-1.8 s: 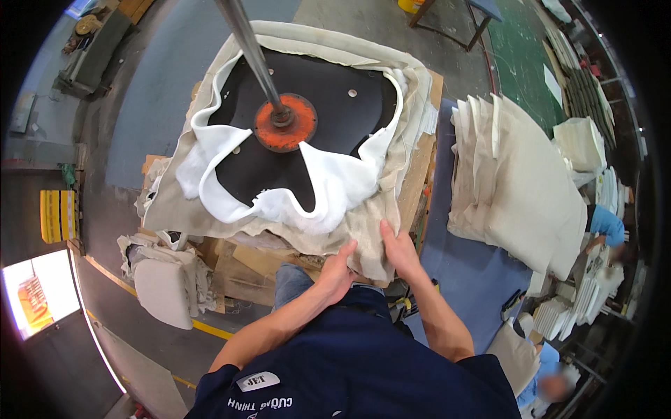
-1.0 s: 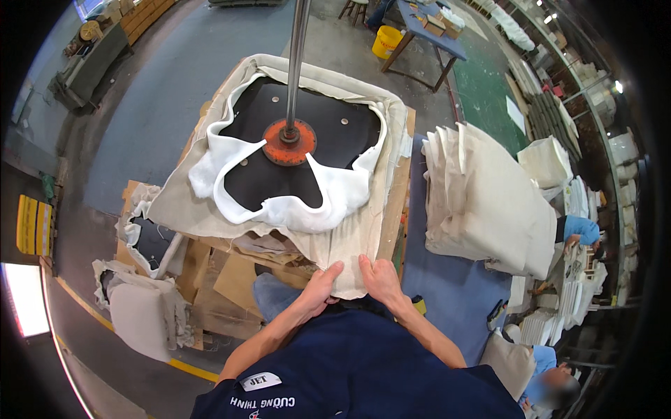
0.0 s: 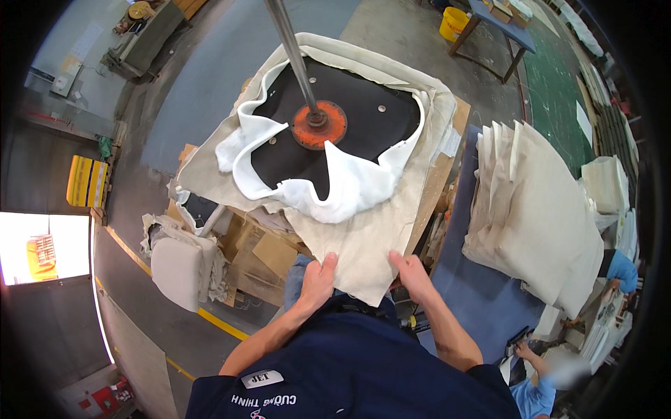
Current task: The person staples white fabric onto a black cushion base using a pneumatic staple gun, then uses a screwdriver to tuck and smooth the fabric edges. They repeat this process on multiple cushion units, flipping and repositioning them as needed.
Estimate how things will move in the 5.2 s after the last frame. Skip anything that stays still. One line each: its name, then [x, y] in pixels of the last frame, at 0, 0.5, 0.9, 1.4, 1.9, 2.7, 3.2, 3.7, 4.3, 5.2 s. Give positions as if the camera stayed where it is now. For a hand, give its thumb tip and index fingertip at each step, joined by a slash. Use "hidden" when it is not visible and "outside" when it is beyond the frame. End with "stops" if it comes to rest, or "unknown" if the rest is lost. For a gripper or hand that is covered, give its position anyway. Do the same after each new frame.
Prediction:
beige fabric cushion cover with white padding: [327, 176] [328, 173] [322, 182] [323, 177] [320, 163] [315, 156] [314, 157] [315, 151] stops
left hand: [332, 253]/[328, 279] [328, 247]/[328, 270] [331, 256]/[331, 280] [340, 257]/[339, 275] [315, 227]/[313, 218] [302, 241]/[299, 227] [300, 215]/[297, 213] [306, 226]/[306, 216] [302, 224]/[295, 221] [301, 229]/[292, 226]
right hand: [391, 250]/[385, 269] [394, 218]/[384, 227] [368, 257]/[361, 259] [382, 263]/[371, 261] [333, 250]/[334, 234] [350, 241]/[346, 228] [324, 228]/[319, 214] [326, 227]/[323, 222] [330, 237]/[322, 214] [327, 229]/[319, 219]

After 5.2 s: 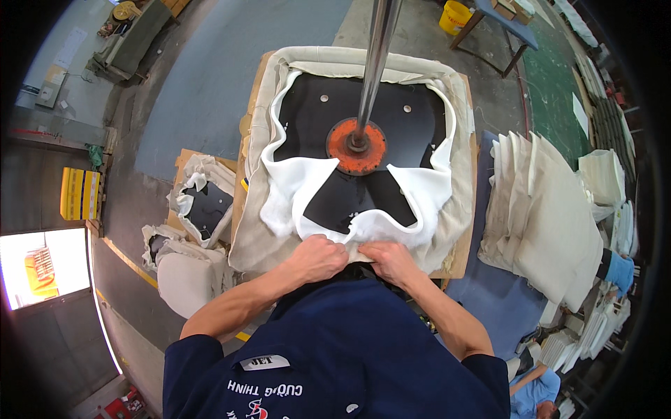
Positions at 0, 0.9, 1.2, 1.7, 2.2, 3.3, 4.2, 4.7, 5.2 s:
beige fabric cushion cover with white padding: [354, 180] [353, 185] [351, 188] [348, 190] [349, 189] [348, 181] [345, 179] [417, 200] [434, 220]
left hand: [342, 263]/[332, 261] [315, 261]/[329, 276] [313, 264]/[318, 265] [309, 266]/[310, 260] [305, 263]/[306, 278] [270, 253]/[264, 282] [324, 258]/[332, 252] [394, 272]/[414, 262] [409, 267]/[426, 254]
right hand: [368, 261]/[359, 251] [344, 273]/[346, 288] [352, 256]/[330, 273] [344, 262]/[336, 282] [371, 255]/[353, 261] [393, 265]/[379, 273] [357, 268]/[352, 258] [468, 309]/[467, 300] [432, 313]/[446, 324]

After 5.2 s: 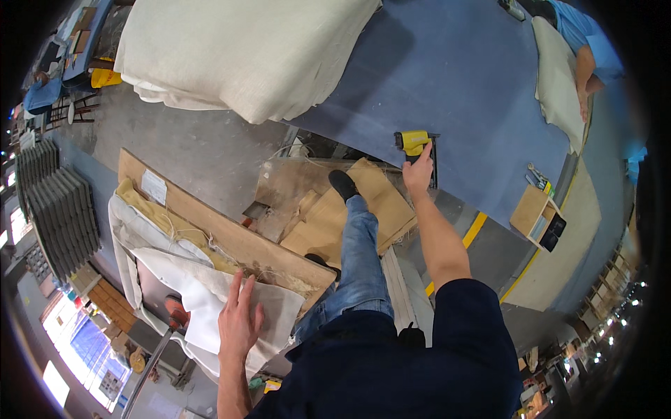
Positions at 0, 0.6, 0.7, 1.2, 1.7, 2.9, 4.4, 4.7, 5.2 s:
beige fabric cushion cover with white padding: [204, 299] [196, 305] [200, 307] [194, 308] [196, 302] [213, 296] [215, 291] [214, 290] [213, 300]
yellow and black pneumatic staple gun: [417, 150] [412, 173] [399, 196] [272, 339] [239, 342] [261, 295] [232, 302] [233, 298] [249, 294]
left hand: [260, 310]/[251, 282] [237, 334]/[226, 328] [243, 341]/[224, 330] [226, 325]/[231, 317] [216, 326]/[218, 319] [216, 290]/[213, 300] [222, 307]/[228, 312] [225, 307]/[232, 312] [225, 306]/[217, 309]
right hand: [407, 164]/[432, 143] [407, 177]/[412, 171] [395, 203]/[402, 196] [292, 343]/[271, 316] [262, 354]/[242, 319] [277, 306]/[259, 286] [245, 314]/[231, 293] [244, 310]/[235, 290] [262, 301]/[250, 289]

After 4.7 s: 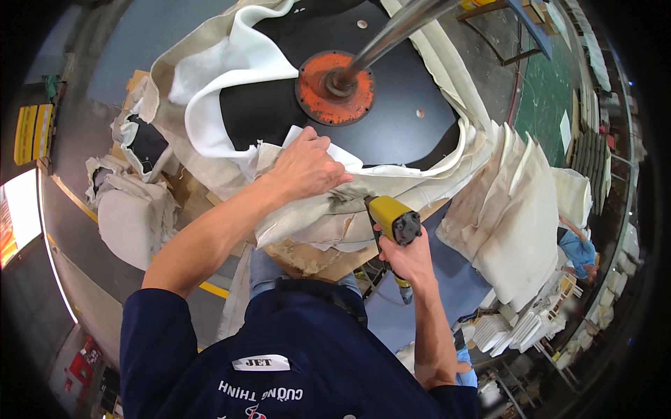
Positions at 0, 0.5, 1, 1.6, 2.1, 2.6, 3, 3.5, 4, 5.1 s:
beige fabric cushion cover with white padding: [325, 128] [318, 127] [320, 127] [319, 130] [349, 135] [376, 152] stops
yellow and black pneumatic staple gun: [392, 223] [392, 239] [396, 226] [393, 210] [407, 278] [431, 348] [423, 347] [393, 335] [392, 337] [386, 331]
strip of metal staples: hidden hidden hidden hidden hidden hidden hidden [335, 363] [336, 362] [352, 380]
left hand: [349, 180]/[324, 177] [356, 186]/[353, 173] [356, 190]/[343, 185] [355, 192]/[344, 188] [348, 228]/[359, 208] [415, 349]/[390, 339] [387, 377]/[403, 345] [381, 351]/[389, 329] [380, 358]/[389, 331] [365, 350]/[370, 329]
right hand: [380, 237]/[384, 212] [382, 251]/[382, 229] [387, 246]/[391, 211] [387, 228]/[387, 205] [389, 292]/[419, 255] [423, 376]/[449, 330] [432, 344]/[442, 325] [332, 360]/[334, 360] [331, 361]/[337, 361] [349, 380]/[352, 382]

